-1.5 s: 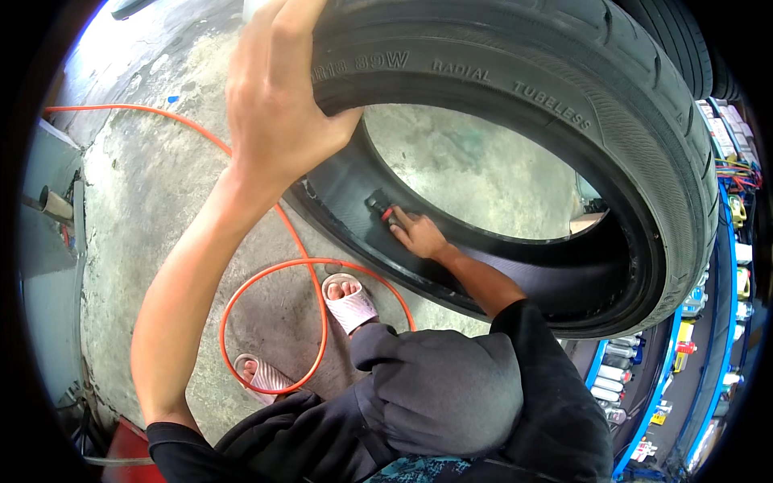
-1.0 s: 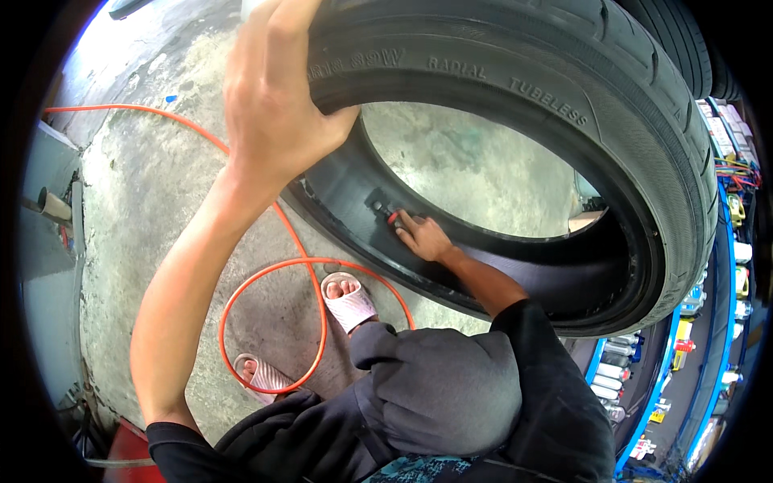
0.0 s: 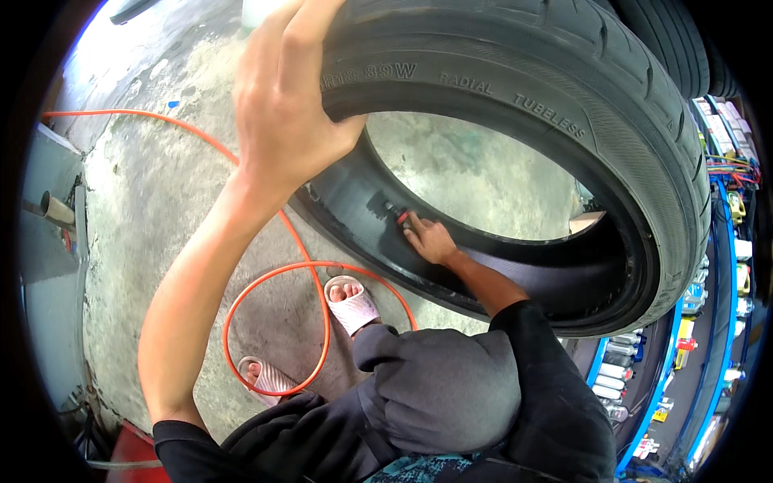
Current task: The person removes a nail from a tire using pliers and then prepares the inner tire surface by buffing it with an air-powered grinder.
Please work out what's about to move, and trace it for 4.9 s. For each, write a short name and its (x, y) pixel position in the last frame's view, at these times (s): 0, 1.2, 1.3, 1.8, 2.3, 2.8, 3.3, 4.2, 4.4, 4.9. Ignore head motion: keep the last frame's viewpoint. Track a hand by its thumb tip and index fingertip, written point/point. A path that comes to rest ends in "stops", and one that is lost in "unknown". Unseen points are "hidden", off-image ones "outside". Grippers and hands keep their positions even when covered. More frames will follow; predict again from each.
right hand: (407, 232)/(412, 211) (396, 230)/(399, 208) (396, 225)/(400, 203) (407, 229)/(411, 208) (412, 238)/(415, 216) (406, 238)/(408, 216) (400, 239)/(401, 216) (396, 228)/(400, 206) (398, 225)/(403, 205) (399, 218)/(406, 201)

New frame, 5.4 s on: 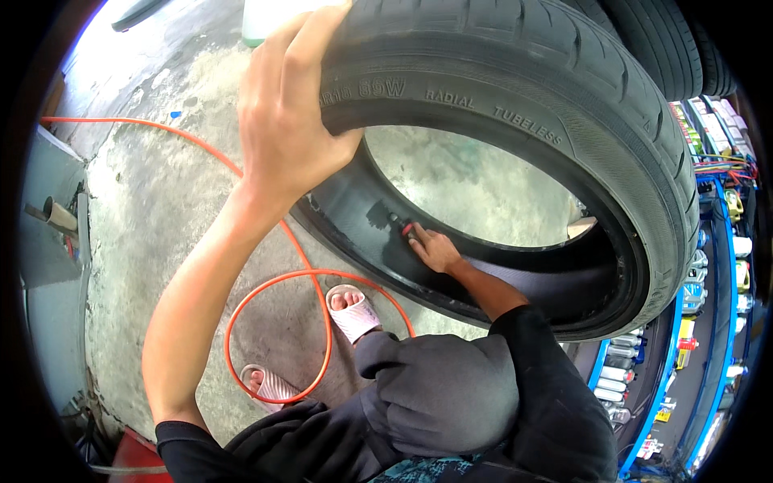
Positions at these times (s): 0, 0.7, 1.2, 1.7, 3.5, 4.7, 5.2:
right hand: (412, 244)/(414, 225) (407, 239)/(412, 220) (400, 240)/(404, 218) (400, 234)/(405, 216) (410, 248)/(412, 224) (416, 241)/(422, 222) (413, 239)/(420, 219)

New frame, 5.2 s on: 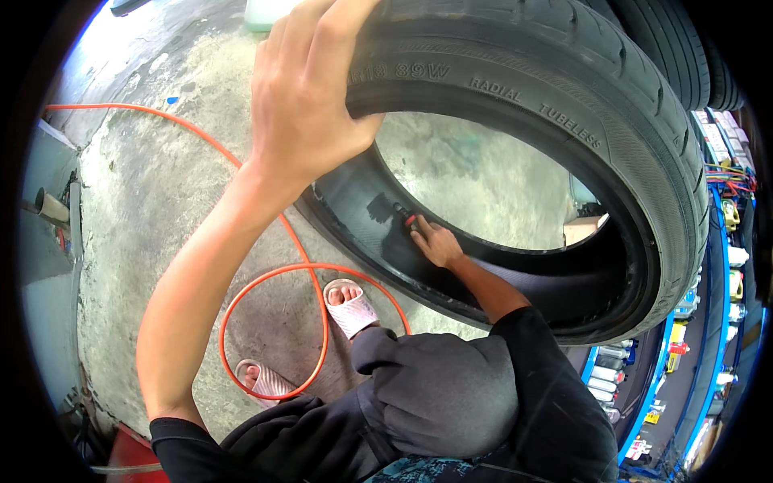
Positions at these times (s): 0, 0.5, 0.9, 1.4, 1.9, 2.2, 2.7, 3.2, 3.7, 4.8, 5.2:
red and black air grinder: (412, 222) (410, 221) (405, 219) (407, 220) (405, 220) (396, 207) (395, 208) (404, 220) (411, 227) (411, 219) (408, 291)
left hand: (369, 82)/outside (369, 82)/outside (373, 87)/outside (372, 88)/outside (372, 87)/outside (377, 84)/outside (377, 86)/outside (378, 89)/outside (374, 89)/outside (374, 86)/outside (363, 99)/outside
right hand: (413, 234)/(419, 214) (411, 232)/(418, 213) (407, 230)/(413, 210) (408, 231)/(415, 211) (407, 230)/(415, 211) (396, 219)/(403, 199) (396, 223)/(403, 202) (405, 230)/(412, 211) (411, 237)/(417, 215) (410, 229)/(420, 209) (406, 312)/(417, 274)

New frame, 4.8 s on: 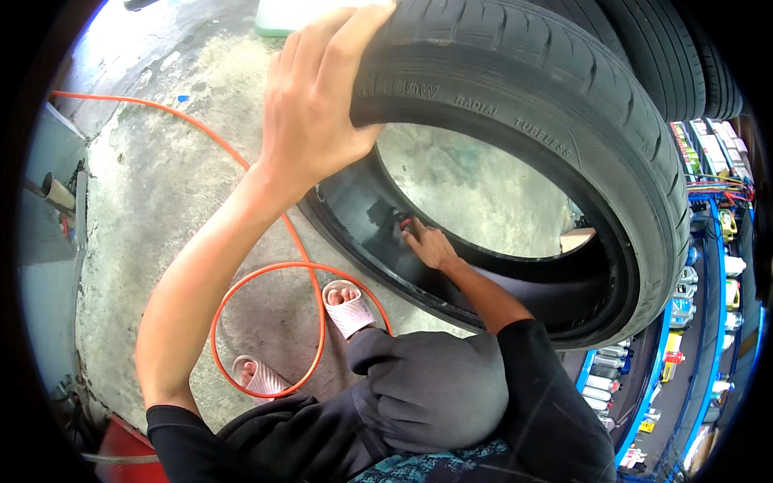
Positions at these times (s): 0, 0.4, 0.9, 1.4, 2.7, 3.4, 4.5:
black car tire: (498, 174) (492, 173) (454, 194) stops
red and black air grinder: (407, 225) (403, 293) (535, 386) hidden hidden hidden hidden
left hand: (375, 96)/(391, 4) (364, 108)/(352, 11) (406, 333)/(297, 280) unknown
right hand: (406, 234)/(417, 215) (400, 314)/(411, 277) (539, 411)/(534, 376) unknown

